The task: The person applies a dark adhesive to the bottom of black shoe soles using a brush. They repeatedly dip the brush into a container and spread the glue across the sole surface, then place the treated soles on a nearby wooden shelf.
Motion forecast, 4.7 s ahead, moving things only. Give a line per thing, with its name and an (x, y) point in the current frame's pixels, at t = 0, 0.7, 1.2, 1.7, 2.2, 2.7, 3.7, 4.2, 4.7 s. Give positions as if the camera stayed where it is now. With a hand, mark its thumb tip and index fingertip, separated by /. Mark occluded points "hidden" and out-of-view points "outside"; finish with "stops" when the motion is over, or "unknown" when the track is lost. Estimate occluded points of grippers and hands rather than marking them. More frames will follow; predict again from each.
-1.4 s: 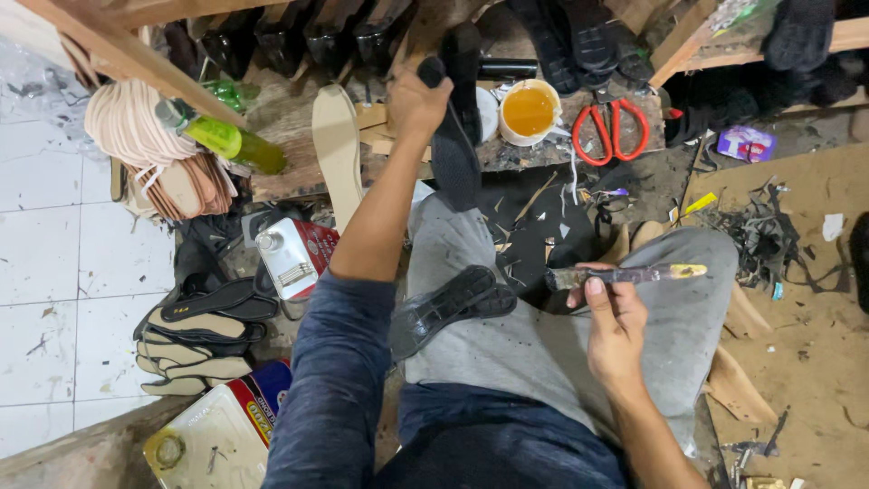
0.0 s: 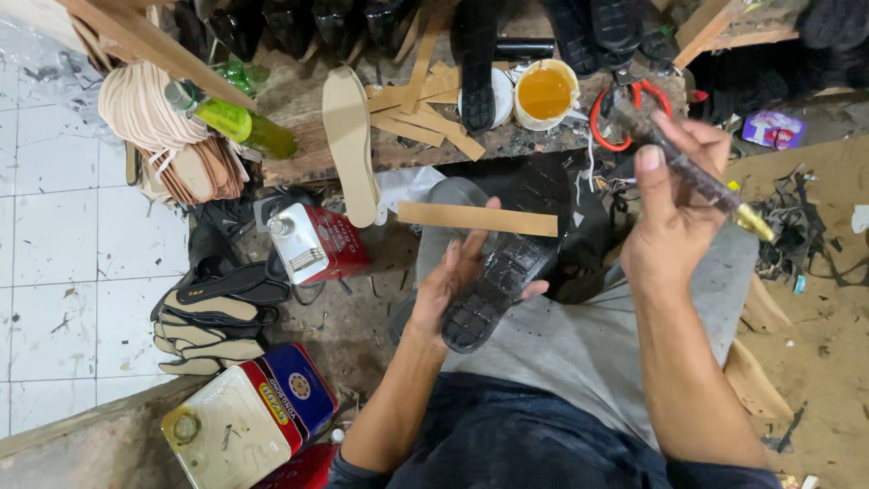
glue brush with yellow-tipped handle: (690, 170) (466, 33) (547, 164) (517, 332) (508, 389) (573, 351) (512, 388) (658, 274) (666, 278)
black rubber shoe sole: (500, 278) (423, 266) (437, 152) (454, 129) (475, 127) (501, 139) (482, 135) (319, 39) hidden
tan cardboard strip: (478, 219) (431, 90) hidden hidden hidden (437, 92) stops
left hand: (453, 247)/(502, 208) (384, 262)/(408, 226) (378, 165)/(430, 124) (379, 144)/(436, 97) (394, 146)/(462, 94) (380, 163)/(497, 116) (377, 166)/(480, 110) (215, 65)/outside unknown
right hand: (629, 154)/(661, 112) (435, 69)/outside (493, 177)/(488, 159) (492, 299)/(496, 274) (489, 342)/(483, 320) (490, 308)/(488, 287) (493, 329)/(489, 302) (599, 276)/(591, 260) (637, 275)/(624, 260)

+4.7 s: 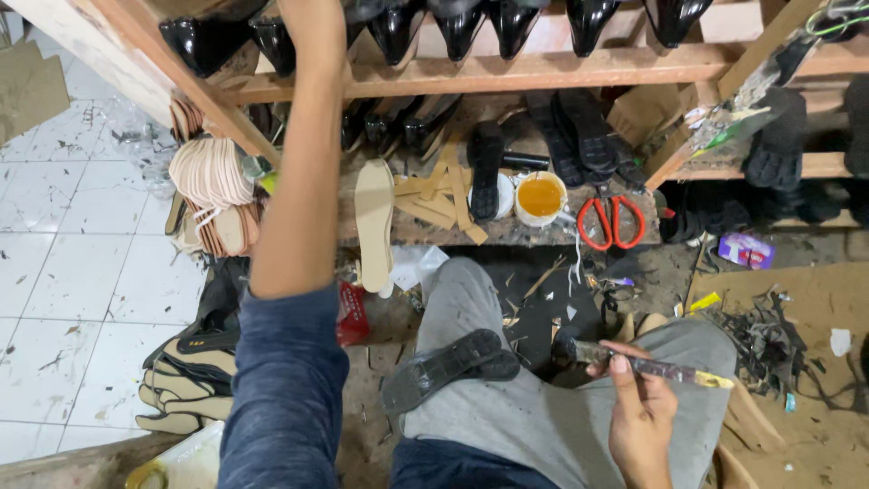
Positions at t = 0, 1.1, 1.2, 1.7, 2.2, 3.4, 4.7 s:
glue brush with yellow-tipped handle: (644, 365) (614, 199) (592, 194) (562, 187) (580, 255) (516, 434) (629, 231)
black rubber shoe sole: (439, 371) (436, 411) (435, 406) (405, 355) (465, 278) (473, 253) (479, 274)
right hand: (618, 359)/(607, 345) (579, 207)/(582, 198) (568, 205)/(572, 197) (550, 206)/(562, 202) (532, 272)/(525, 260) (487, 386)/(484, 363) (637, 232)/(599, 212)

